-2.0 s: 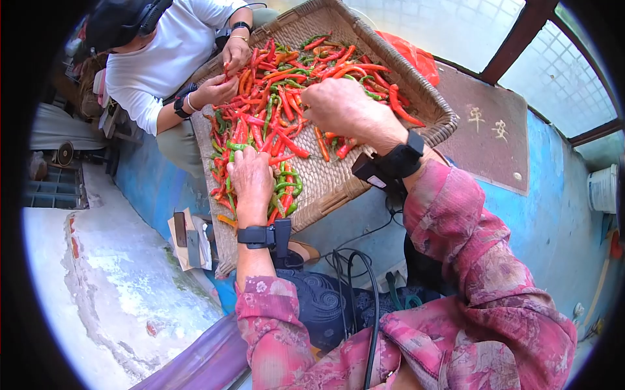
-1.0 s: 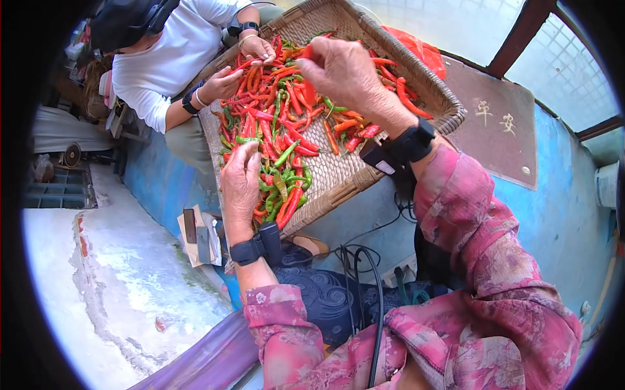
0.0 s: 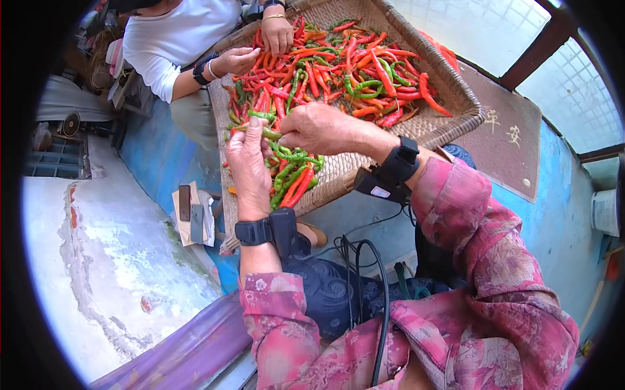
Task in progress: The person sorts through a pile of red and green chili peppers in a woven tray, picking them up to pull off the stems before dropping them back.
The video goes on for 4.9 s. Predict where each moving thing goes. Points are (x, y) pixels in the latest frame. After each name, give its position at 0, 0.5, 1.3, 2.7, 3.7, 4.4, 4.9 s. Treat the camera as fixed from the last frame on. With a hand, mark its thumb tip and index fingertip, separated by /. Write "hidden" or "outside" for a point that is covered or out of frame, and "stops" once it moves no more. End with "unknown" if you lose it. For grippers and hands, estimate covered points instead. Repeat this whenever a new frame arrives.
olive green chili pepper: (268, 134) (309, 107) (369, 77) hidden hidden hidden hidden
red chili pepper: hidden hidden (258, 129) (315, 69) hidden hidden hidden
red chili pepper: hidden hidden (239, 132) (275, 129) (280, 120) hidden hidden
green chili pepper: hidden hidden hidden hidden (270, 172) (276, 164) (274, 110)
left hand: (254, 118)/(262, 121) (318, 128)/(324, 115) (258, 123)/(256, 126) (292, 119)/(298, 127) (242, 111)/(258, 105) (247, 116)/(269, 111) (241, 113)/(267, 105)
right hand: (284, 142)/(294, 139) (361, 57)/(361, 51) (302, 126)/(299, 115) (310, 80)/(320, 84) (303, 120)/(310, 121) (284, 161)/(273, 149) (281, 121)/(283, 113)

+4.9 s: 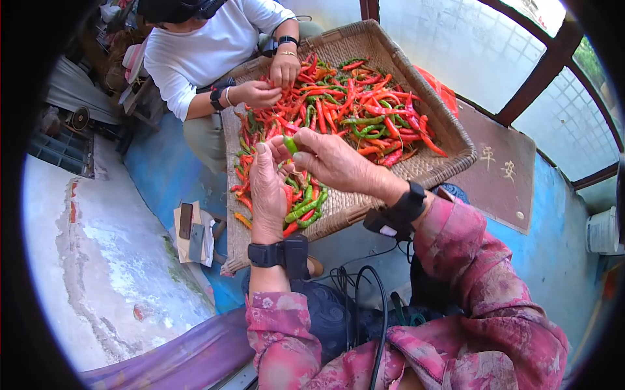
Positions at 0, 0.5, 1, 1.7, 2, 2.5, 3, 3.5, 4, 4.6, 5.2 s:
green chili pepper: (290, 145) (301, 147) (350, 123) hidden hidden hidden hidden hidden hidden hidden hidden
long curved green chili pepper: hidden hidden hidden (244, 172) (252, 162) hidden hidden hidden hidden hidden hidden
slender green chili pepper: hidden hidden hidden hidden hidden (284, 146) (297, 152) (307, 154) hidden hidden (348, 116)
left hand: (260, 144)/(282, 139) (283, 146)/(291, 148) (307, 217)/(304, 198) (247, 166)/(248, 161) (246, 157)/(252, 153) (281, 152)/(287, 156) (297, 155)/(298, 157) (307, 158)/(305, 160) (308, 165)/(308, 165) (314, 174)/(311, 165) (307, 162)/(298, 155)
right hand: (295, 156)/(297, 148) (321, 145)/(322, 144) (357, 123)/(357, 119) (288, 184)/(285, 172) (295, 166)/(306, 165) (368, 106)/(373, 97) (346, 109)/(364, 121) (377, 77)/(374, 97) (304, 171)/(304, 176) (324, 174)/(320, 165) (381, 112)/(374, 107)

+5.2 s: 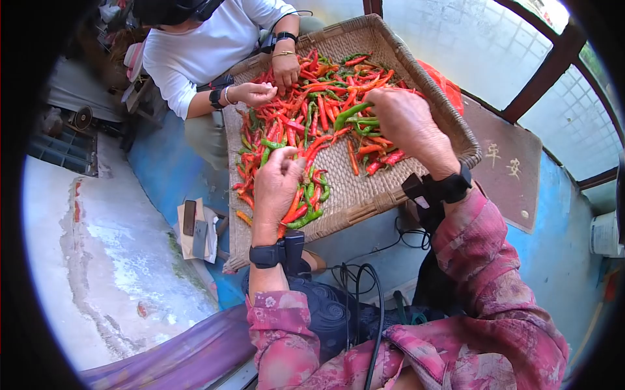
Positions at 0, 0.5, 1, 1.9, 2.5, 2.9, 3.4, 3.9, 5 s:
slender green chili pepper: (350, 113) (400, 123) stops
bent green chili pepper: (272, 144) (272, 144) (272, 144) (272, 144) (272, 144) (266, 151) (293, 153) (324, 104) (393, 94)
left hand: (307, 162)/(298, 154) (279, 146)/(272, 132) (280, 157)/(272, 146) (121, 280)/(129, 281) (271, 169)/(265, 147) (263, 157)/(259, 148) (291, 158)/(287, 158) (275, 155)/(275, 157) (230, 157)/(233, 156)
right hand: (382, 109)/(375, 105) (366, 143)/(365, 141) (328, 166)/(332, 164) (334, 164)/(337, 164) (328, 170)/(333, 172) (322, 168)/(327, 168) (303, 163)/(295, 149) (344, 107)/(347, 103) (316, 154)/(317, 149)

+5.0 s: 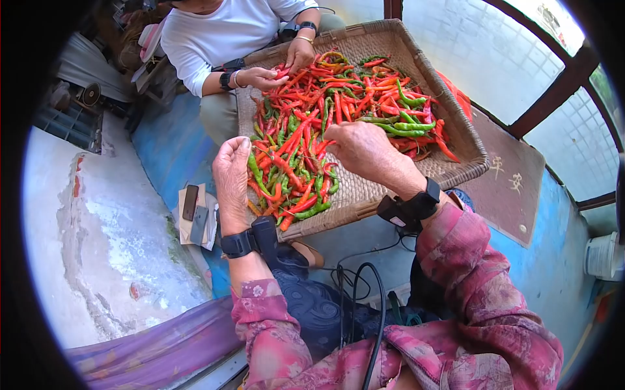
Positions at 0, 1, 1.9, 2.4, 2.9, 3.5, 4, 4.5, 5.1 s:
green chili pepper: (254, 166) (325, 122) (422, 128) (422, 128) (422, 128) hidden hidden hidden hidden
curved red chili pepper: hidden hidden (323, 154) (394, 73) (418, 111) stops
left hand: (247, 141)/(249, 140) (290, 137)/(288, 135) (314, 139)/(317, 136) (323, 176)/(314, 172) (297, 143)/(297, 140) (295, 177)/(285, 170) (280, 162)/(279, 151) (291, 146)/(289, 130) (273, 178)/(261, 169)
right hand: (333, 146)/(335, 142) (338, 133)/(351, 135) (340, 167)/(341, 151) (397, 97)/(410, 92) (338, 155)/(341, 146) (396, 97)/(399, 96) (354, 131)/(360, 130) (306, 169)/(314, 174) (421, 119)/(425, 112)

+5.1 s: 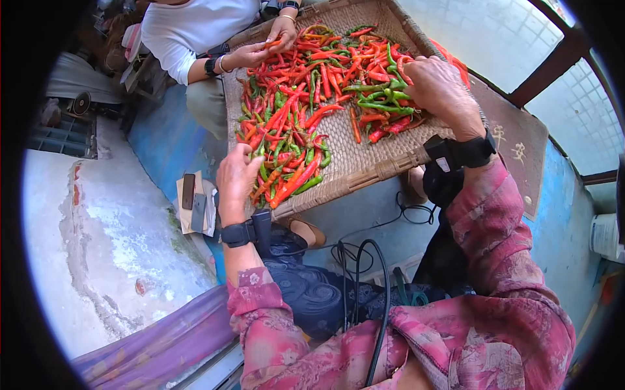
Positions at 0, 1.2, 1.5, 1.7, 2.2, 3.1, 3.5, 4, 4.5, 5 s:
yellow-green chili pepper: hidden (289, 157) (306, 105) (361, 95) (378, 105) (406, 125) stops
orange-red chili pepper: hidden hidden hidden hidden (290, 184) (271, 170) (262, 163) (269, 163) (331, 129) (391, 102)
long red chili pepper: (297, 181) (297, 181) (297, 181) (297, 181) (297, 181) (298, 158) (245, 141) (217, 148) (293, 114) (366, 90)
left hand: (261, 156)/(249, 148) (306, 164)/(298, 149) (271, 142)/(273, 152) (272, 150)/(270, 153) (288, 152)/(290, 149) (298, 169)/(292, 162) (239, 127)/(251, 128) (192, 131)/(207, 128) (292, 118)/(300, 107) (319, 122)/(316, 118)
right hand: (411, 83)/(415, 76) (297, 158)/(305, 152) (322, 99)/(339, 101) (379, 89)/(396, 91) (337, 125)/(334, 111) (377, 85)/(371, 67) (313, 136)/(312, 131) (294, 172)/(304, 165) (349, 98)/(330, 78) (398, 90)/(397, 86)

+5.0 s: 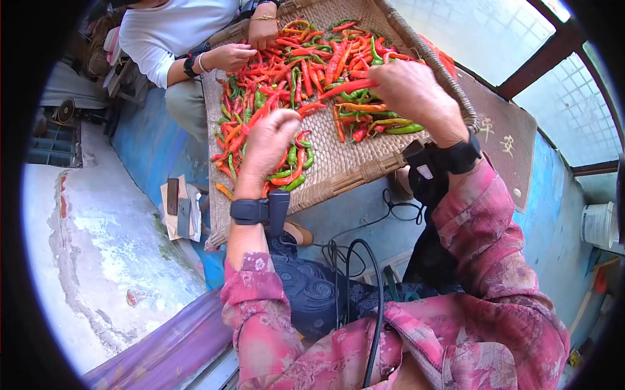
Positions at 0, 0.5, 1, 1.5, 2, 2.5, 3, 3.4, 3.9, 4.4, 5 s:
orange-red chili pepper: (376, 100) (425, 80) stops
long red chili pepper: (349, 87) (362, 97) (373, 107) (373, 107) (373, 107) (373, 107) (373, 107) (373, 107) (373, 107) (373, 107) hidden
green chili pepper: hidden hidden hidden hidden hidden hidden (304, 136) (307, 117) hidden hidden hidden
left hand: (300, 123)/(297, 118) (276, 153)/(274, 151) (231, 143)/(232, 138) (211, 129)/(228, 129) (280, 110)/(294, 117) (299, 164)/(293, 155) (302, 138)/(299, 134) (282, 135)/(284, 133) (298, 154)/(301, 149) (276, 140)/(278, 136) (242, 145)/(236, 130)
right hand: (383, 87)/(382, 83) (340, 102)/(345, 94) (267, 162)/(265, 145) (318, 91)/(325, 86) (280, 132)/(296, 123) (369, 84)/(388, 79) (304, 144)/(307, 129) (321, 107)/(332, 100) (380, 82)/(388, 75) (371, 87)/(380, 84) (329, 110)/(328, 103)

